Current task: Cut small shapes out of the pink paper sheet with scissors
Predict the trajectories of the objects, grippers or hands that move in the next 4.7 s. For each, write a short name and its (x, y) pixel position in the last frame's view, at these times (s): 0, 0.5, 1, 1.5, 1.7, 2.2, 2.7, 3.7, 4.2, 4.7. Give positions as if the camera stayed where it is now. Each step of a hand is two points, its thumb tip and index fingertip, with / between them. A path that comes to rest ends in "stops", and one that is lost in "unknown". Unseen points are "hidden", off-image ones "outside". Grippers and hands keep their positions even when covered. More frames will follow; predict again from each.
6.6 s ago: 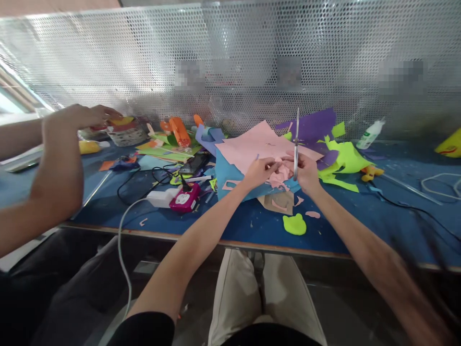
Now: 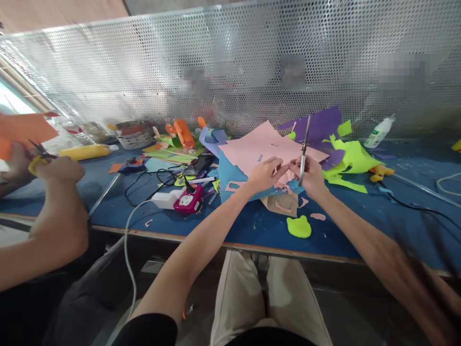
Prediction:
silver metal scissors: (303, 155) (303, 155) (309, 152) (308, 153) (307, 154) (307, 155) (303, 164) (296, 173) (296, 171) hidden
small pink paper piece: (287, 165) (287, 166) (288, 163) (288, 165) (288, 166) (286, 166) (279, 159) (279, 163) (276, 160) (276, 160)
left hand: (289, 167)/(281, 173) (288, 167)/(283, 176) (290, 165)/(287, 171) (289, 166)/(284, 171) (290, 165)/(285, 169) (290, 166)/(283, 172) (283, 158)/(281, 167) (285, 161)/(282, 170) (279, 157)/(278, 166) (281, 157)/(279, 169)
right hand: (288, 166)/(296, 165) (287, 166)/(296, 165) (290, 163)/(300, 163) (290, 164)/(300, 164) (291, 166)/(300, 165) (289, 167)/(299, 167) (302, 172)/(298, 177) (297, 177)/(301, 186) (292, 176)/(296, 180) unknown

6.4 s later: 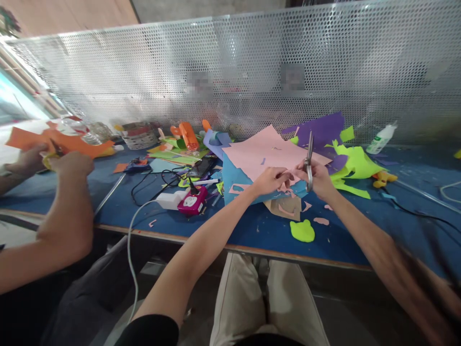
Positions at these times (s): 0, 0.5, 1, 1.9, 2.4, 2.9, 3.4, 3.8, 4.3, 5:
silver metal scissors: (309, 163) (299, 173) (293, 174) (294, 175) (294, 175) (315, 154) (306, 166) (297, 176) (297, 175) (308, 159)
small pink paper piece: (292, 173) (279, 158) (282, 161) (282, 163) (284, 166) (292, 170) (283, 167) (285, 166) (285, 167) (292, 174)
left hand: (294, 173)/(291, 183) (281, 156)/(282, 167) (284, 159)/(285, 172) (286, 158)/(284, 172) (288, 162)/(282, 176) (289, 167)/(287, 178) (284, 159)/(279, 173) (287, 161)/(282, 176) (289, 163)/(282, 176) (288, 171)/(287, 180)
right hand: (293, 173)/(302, 170) (291, 181)/(298, 180) (288, 180)/(289, 185) (290, 179)/(298, 188) (287, 182)/(301, 188) (295, 166)/(302, 167) (301, 175)/(300, 178) (300, 185)/(298, 188) (297, 186)/(301, 188) (293, 169)/(302, 168)

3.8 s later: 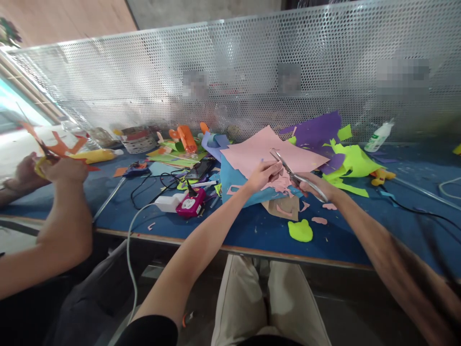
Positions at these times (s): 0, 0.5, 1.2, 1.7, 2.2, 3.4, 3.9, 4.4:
silver metal scissors: (294, 176) (294, 175) (305, 159) (302, 162) (302, 163) (294, 174) (295, 171) (289, 174)
small pink paper piece: (281, 166) (282, 168) (290, 174) (290, 175) (288, 176) (285, 181) (275, 162) (265, 152)
left hand: (283, 162)/(279, 176) (285, 163)/(279, 177) (285, 171)/(284, 180) (288, 182)/(282, 181) (277, 175)/(283, 176) (285, 185)/(281, 189) (277, 164)/(272, 173) (267, 152)/(267, 163)
right hand: (296, 184)/(296, 188) (293, 186)/(298, 188) (290, 169)/(299, 168) (289, 172)/(298, 170) (290, 172)/(298, 170) (287, 180)/(296, 180) (288, 182)/(298, 179) (284, 184)/(295, 181)

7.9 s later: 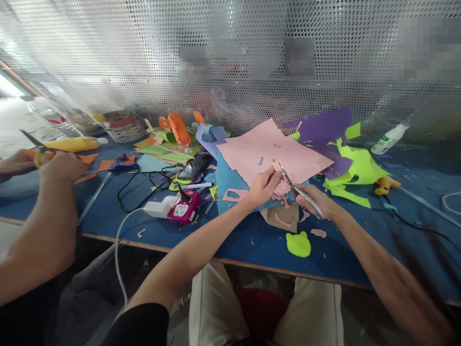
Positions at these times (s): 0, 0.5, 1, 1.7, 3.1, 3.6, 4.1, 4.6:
silver metal scissors: (295, 188) (294, 188) (297, 185) (314, 168) (295, 189) (294, 189) (294, 189) (315, 171)
small pink paper piece: (277, 167) (278, 171) (268, 162) (292, 181) (280, 172) (282, 171) (281, 172) (279, 168)
left hand: (283, 172)/(280, 182) (284, 173)/(280, 184) (270, 164)/(268, 175) (286, 182)/(282, 191) (282, 173)/(278, 185) (281, 174)/(277, 185) (280, 174)/(276, 185) (277, 170)/(272, 181)
right hand: (294, 196)/(297, 201) (292, 200)/(298, 200) (292, 194)/(299, 194) (295, 180)/(302, 178) (294, 195)/(292, 201) (291, 200)/(293, 202) (289, 197)/(291, 204) (300, 185)/(294, 184)

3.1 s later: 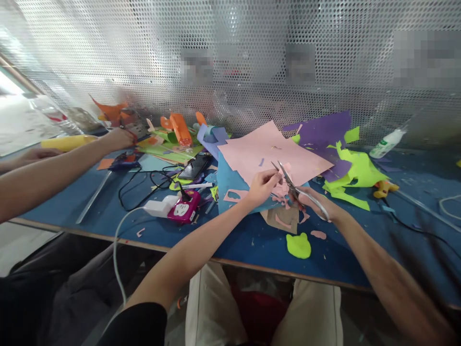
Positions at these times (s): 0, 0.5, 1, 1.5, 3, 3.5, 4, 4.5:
silver metal scissors: (295, 190) (295, 190) (294, 190) (315, 173) (335, 170) (336, 167) (324, 169) (316, 167)
small pink paper piece: (281, 173) (282, 173) (281, 173) (280, 169) (282, 186) (281, 183) (290, 182) (292, 180)
left hand: (282, 174)/(278, 186) (282, 175)/(278, 186) (281, 175)/(277, 186) (278, 171)/(272, 182) (285, 179)/(281, 186) (281, 177)/(282, 173) (288, 180)/(289, 177) (287, 179)/(287, 175)
right hand: (295, 196)/(292, 203) (292, 201)/(293, 204) (289, 198)/(291, 205) (301, 186)/(295, 186) (307, 174)/(320, 176) (305, 174)/(318, 176) (294, 179)/(306, 180) (296, 180)/(303, 177)

